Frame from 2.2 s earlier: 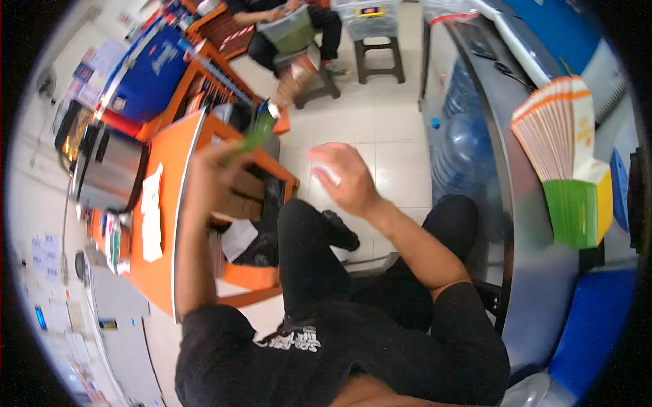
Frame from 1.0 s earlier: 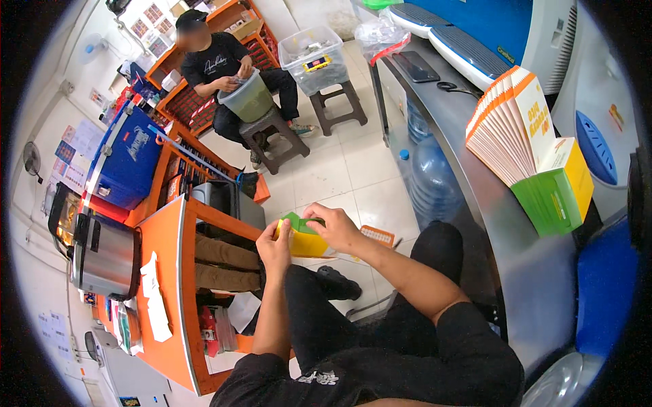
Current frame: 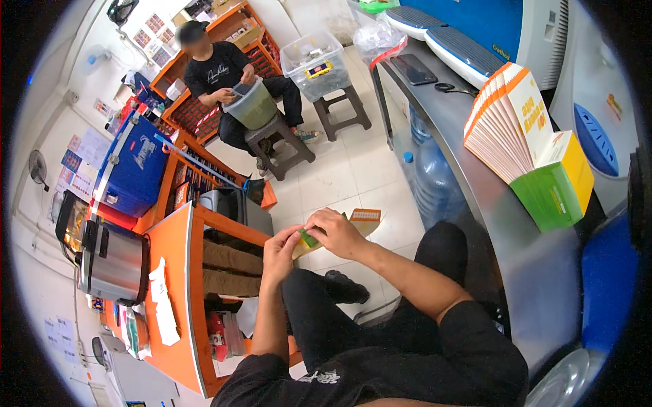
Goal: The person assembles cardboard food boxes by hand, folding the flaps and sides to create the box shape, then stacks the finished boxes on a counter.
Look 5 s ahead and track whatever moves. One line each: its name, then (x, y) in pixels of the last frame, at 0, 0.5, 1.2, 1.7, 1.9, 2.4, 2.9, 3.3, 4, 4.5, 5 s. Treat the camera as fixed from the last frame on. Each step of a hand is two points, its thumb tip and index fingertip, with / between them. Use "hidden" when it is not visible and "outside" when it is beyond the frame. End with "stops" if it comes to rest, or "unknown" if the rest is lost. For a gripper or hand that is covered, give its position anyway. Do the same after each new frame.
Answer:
green, yellow and orange cardboard food box: (328, 231) (332, 261) (304, 230) (307, 229) (305, 226) (309, 239) (300, 238) (302, 233) (299, 226) (300, 229) (301, 242)
left hand: (297, 231)/(302, 227) (294, 244)/(296, 238) (295, 222)/(294, 219) (300, 215)/(300, 209) (299, 215)/(301, 208) (304, 216)/(304, 212) (304, 219)/(302, 215) (289, 219)/(288, 213) (332, 234)/(317, 216) (312, 224)/(308, 216) (309, 230)/(308, 219)
right hand: (310, 229)/(311, 224) (311, 230)/(316, 226) (311, 220)/(309, 213) (311, 211)/(310, 207) (311, 215)/(310, 210) (313, 213)/(312, 209) (312, 218)/(308, 214) (308, 244)/(302, 221) (320, 213)/(322, 212) (317, 215)/(320, 213) (313, 224)/(316, 222)

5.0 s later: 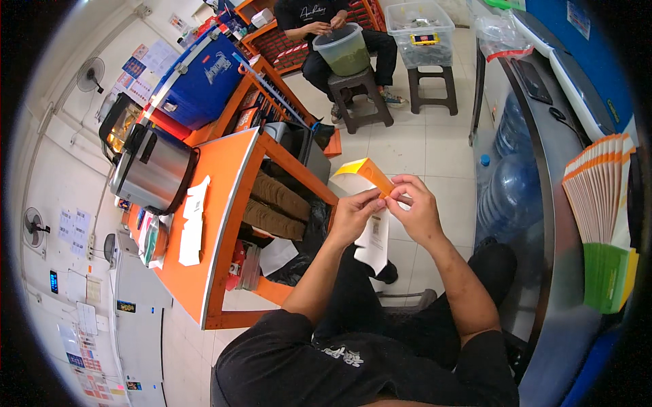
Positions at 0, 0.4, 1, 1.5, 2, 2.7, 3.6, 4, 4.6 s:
green, yellow and orange cardboard food box: (369, 209) (368, 211) (363, 197) (357, 217) (369, 183) (369, 193) (357, 204) stops
left hand: (381, 198)/(383, 187) (381, 198)/(382, 188) (372, 185)/(376, 174) (340, 181)/(361, 179) (381, 186)/(389, 180) (373, 179)/(377, 180) (378, 199)/(375, 187) (378, 197)/(378, 185) (379, 193)/(377, 178)
right hand: (390, 196)/(393, 194) (389, 196)/(392, 195) (384, 209)/(377, 190) (392, 203)/(393, 167) (391, 204)/(399, 177) (404, 178)/(406, 175) (399, 188)/(401, 185) (398, 189)/(402, 187) (395, 191)/(394, 184)

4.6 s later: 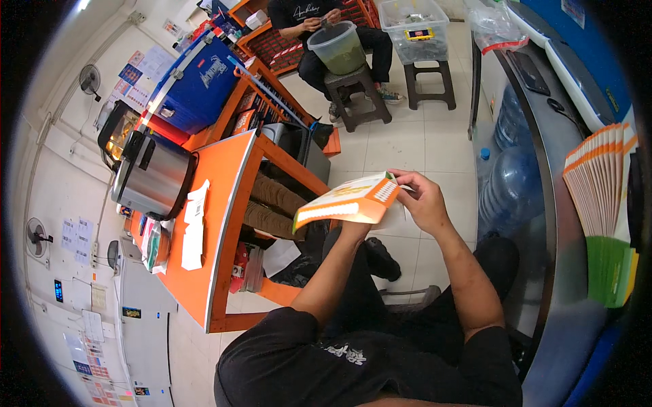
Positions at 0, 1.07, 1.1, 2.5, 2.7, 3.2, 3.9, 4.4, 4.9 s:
green, yellow and orange cardboard food box: (351, 201) (349, 178) (360, 177) (388, 212) (390, 213) (376, 215) (408, 204) (399, 231) (376, 209)
left hand: (378, 191)/(376, 175) (383, 187)/(382, 183) (386, 191)/(385, 189) (385, 188)/(387, 182) (385, 187)/(387, 183) (379, 188)/(381, 183) (410, 232)/(416, 218) (391, 218)/(387, 212) (361, 183)/(360, 186)
right hand: (394, 188)/(393, 181) (385, 202)/(385, 182) (384, 202)/(387, 179) (392, 187)/(395, 181) (396, 184)/(397, 177) (389, 189)/(388, 181) (417, 173)/(417, 170) (386, 193)/(387, 191) (379, 202)/(383, 197)

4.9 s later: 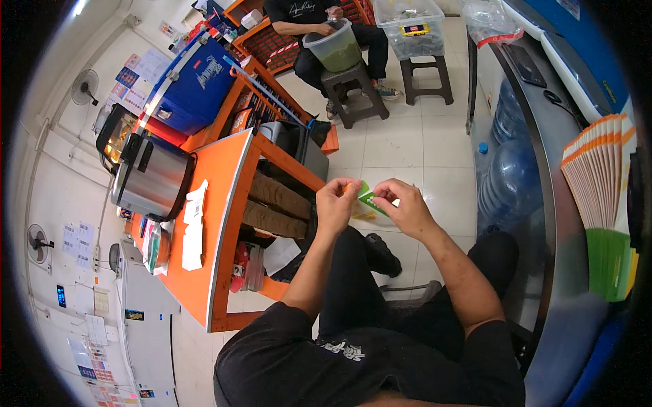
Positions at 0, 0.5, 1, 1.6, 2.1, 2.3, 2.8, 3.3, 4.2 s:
green, yellow and orange cardboard food box: (373, 206) (388, 194) (385, 192) (387, 194) (386, 197) (387, 199) (385, 220) (382, 215) (398, 234)
left hand: (357, 180)/(357, 183) (367, 188)/(368, 190) (367, 192)/(369, 193) (365, 194)/(368, 198) (366, 194)/(368, 196) (370, 195)/(370, 199) (366, 192)/(366, 187) (354, 175)/(366, 178) (368, 177)/(386, 193)
right hand: (376, 198)/(380, 193) (381, 195)/(385, 191) (376, 199)/(381, 196) (376, 199)/(380, 196) (376, 200)/(380, 195) (375, 204)/(380, 200) (373, 209)/(372, 210) (405, 163)/(414, 152) (402, 172)/(413, 194)

